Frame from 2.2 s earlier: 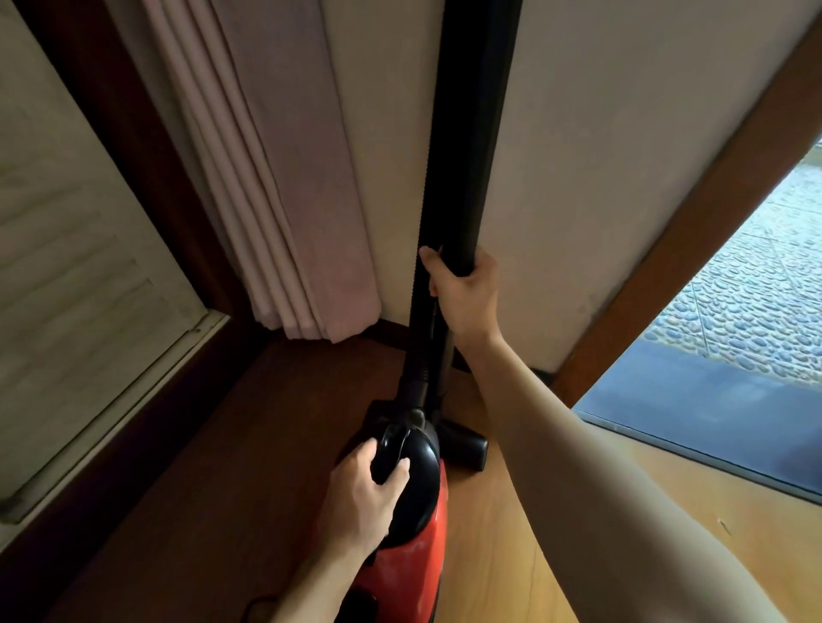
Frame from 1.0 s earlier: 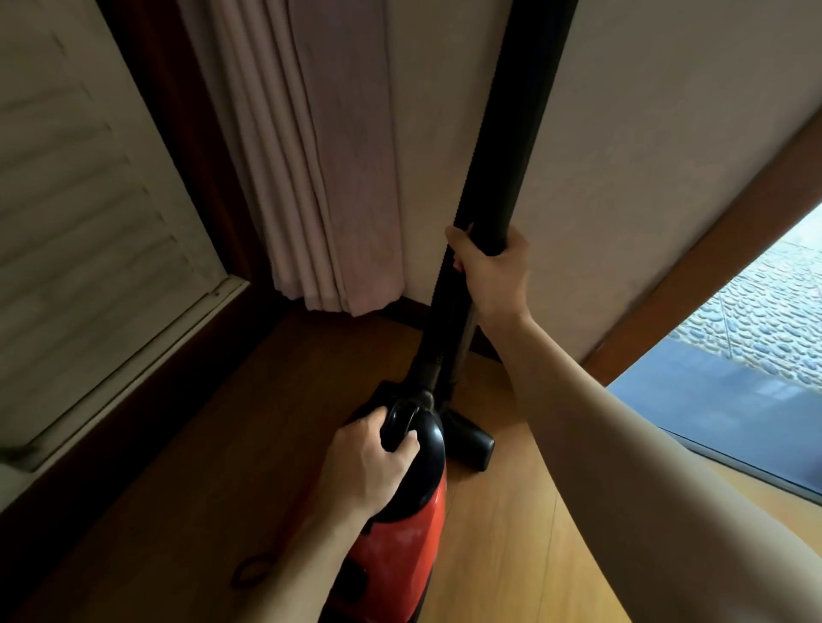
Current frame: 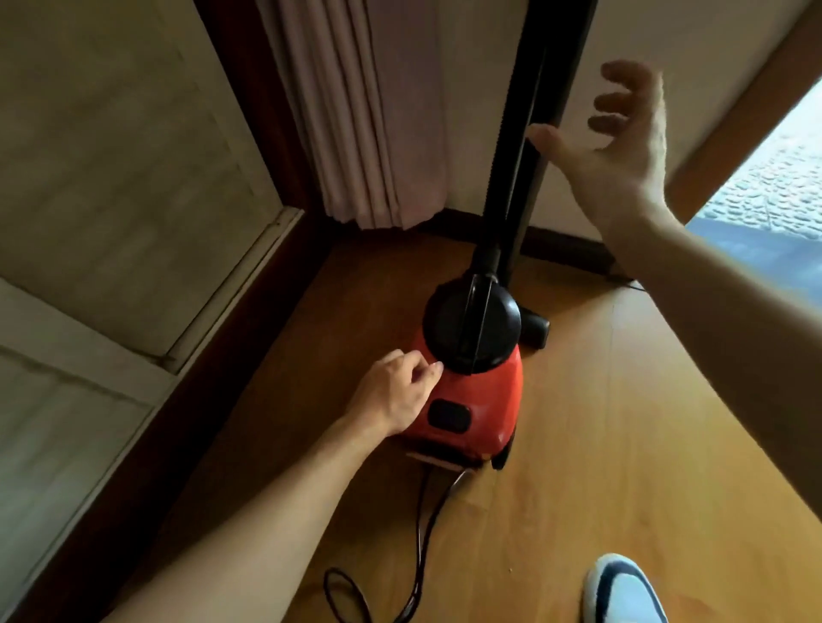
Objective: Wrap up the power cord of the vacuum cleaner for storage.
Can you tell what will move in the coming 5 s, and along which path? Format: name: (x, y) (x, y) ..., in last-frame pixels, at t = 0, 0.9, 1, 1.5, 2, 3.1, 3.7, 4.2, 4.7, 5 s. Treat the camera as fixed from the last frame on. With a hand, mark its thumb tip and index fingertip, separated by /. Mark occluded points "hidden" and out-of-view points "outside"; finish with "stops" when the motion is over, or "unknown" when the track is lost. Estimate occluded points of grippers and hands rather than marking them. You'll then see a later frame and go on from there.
black power cord: (417, 565) (417, 565) (417, 565) (405, 600) (382, 602) (420, 565) (442, 576) (413, 582) (377, 564) (366, 557)
left hand: (438, 363)/(427, 382) (410, 444)/(408, 439) (419, 442)/(420, 412) (430, 451)/(457, 391) (414, 461)/(449, 397) (392, 442)/(445, 393) (400, 462)/(448, 395) (410, 432)/(451, 400) (404, 456)/(447, 398) (399, 460)/(446, 397)
right hand: (539, 129)/(609, 75) (439, 503)/(466, 486) (442, 498)/(464, 500) (432, 484)/(430, 485) (402, 460)/(383, 472) (455, 473)/(455, 499) (508, 489)/(481, 501) (423, 467)/(402, 452) (385, 457)/(372, 489) (396, 466)/(391, 484)

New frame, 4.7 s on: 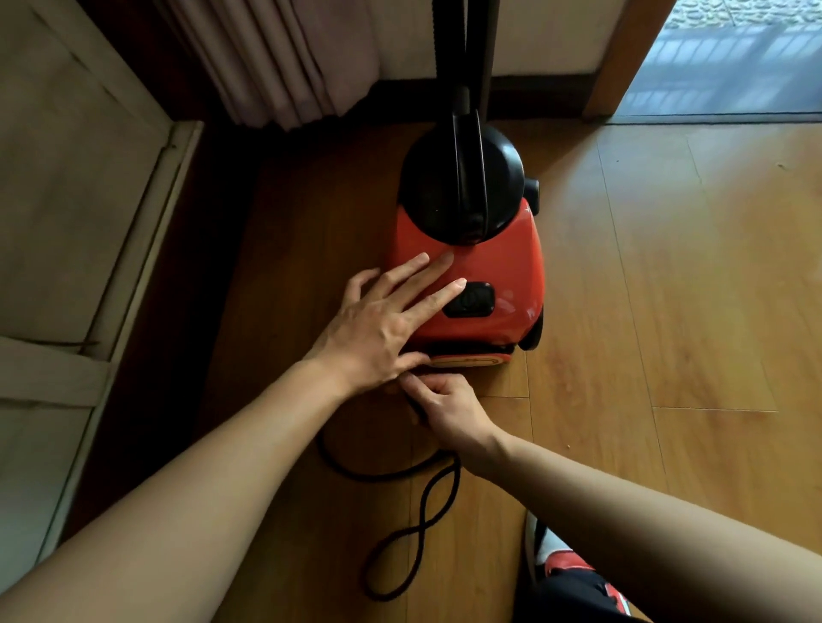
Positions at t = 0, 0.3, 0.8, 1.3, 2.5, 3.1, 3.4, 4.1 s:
black power cord: (424, 488) (410, 482) (413, 475) (446, 457) (411, 460) (448, 509) (446, 502) (429, 486)
left hand: (424, 363)/(457, 278) (419, 371)/(455, 279) (415, 358)/(452, 277) (424, 381)/(455, 279) (461, 371)/(467, 281) (422, 363)/(458, 274) (419, 369)/(456, 275) (412, 357)/(456, 274)
right hand: (403, 372)/(400, 411) (418, 379)/(417, 400) (434, 375)/(450, 404) (498, 374)/(508, 380) (432, 407)/(416, 397) (538, 553)/(529, 578) (471, 432)/(474, 390) (422, 372)/(420, 398)

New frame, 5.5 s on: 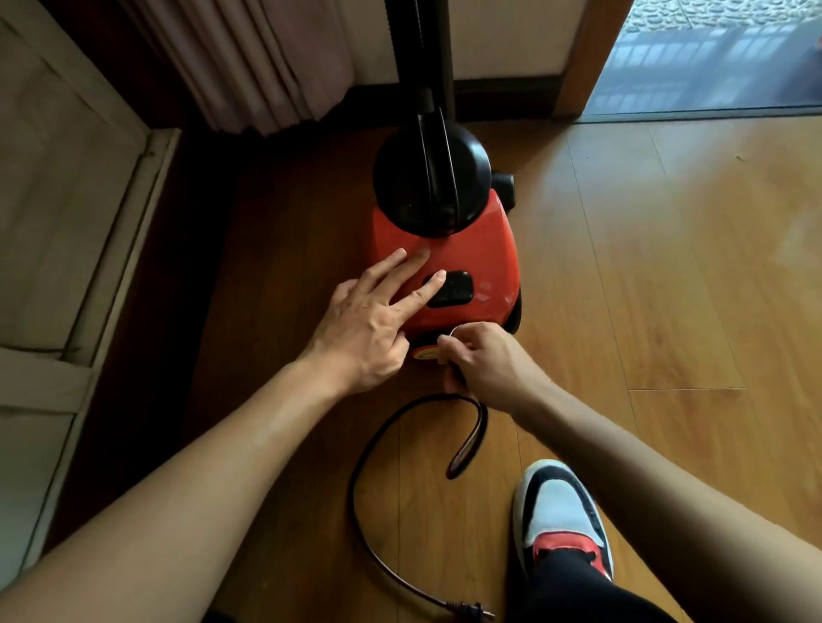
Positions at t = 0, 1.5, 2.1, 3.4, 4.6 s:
black power cord: (411, 450) (399, 449) (403, 427) (467, 443) (407, 472)
left hand: (401, 333)/(438, 266) (406, 363)/(434, 268) (407, 366)/(432, 269) (420, 366)/(437, 270) (412, 369)/(433, 270)
right hand: (442, 336)/(442, 369) (461, 357)/(460, 375) (495, 369)/(516, 391) (510, 313)/(486, 329) (414, 374)/(417, 397)

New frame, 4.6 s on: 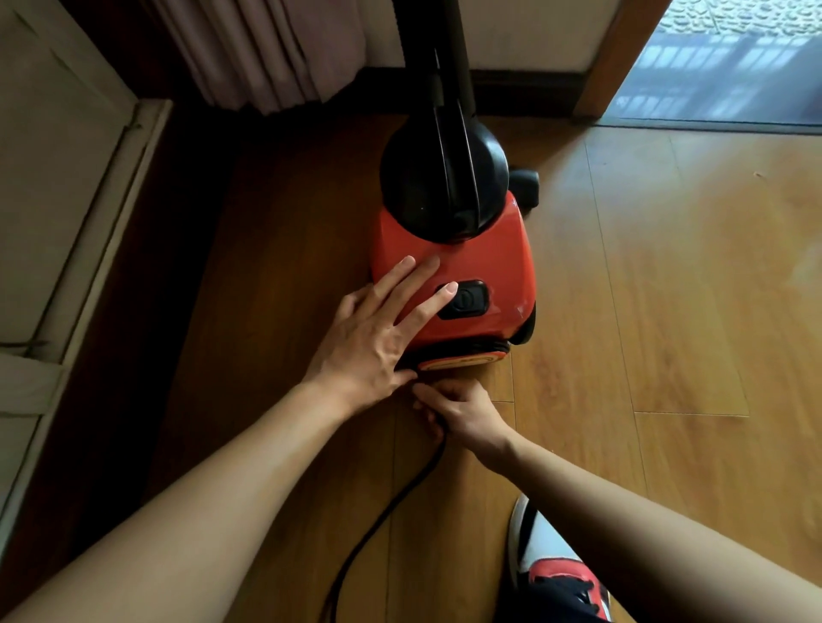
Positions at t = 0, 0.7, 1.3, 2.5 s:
black power cord: (405, 492) (527, 467) (437, 365) (479, 356)
left hand: (415, 382)/(447, 280) (412, 373)/(444, 279) (418, 332)/(453, 280) (405, 364)/(443, 278)
right hand: (417, 387)/(418, 411) (533, 346)/(543, 361) (424, 357)/(408, 382) (456, 363)/(476, 365)

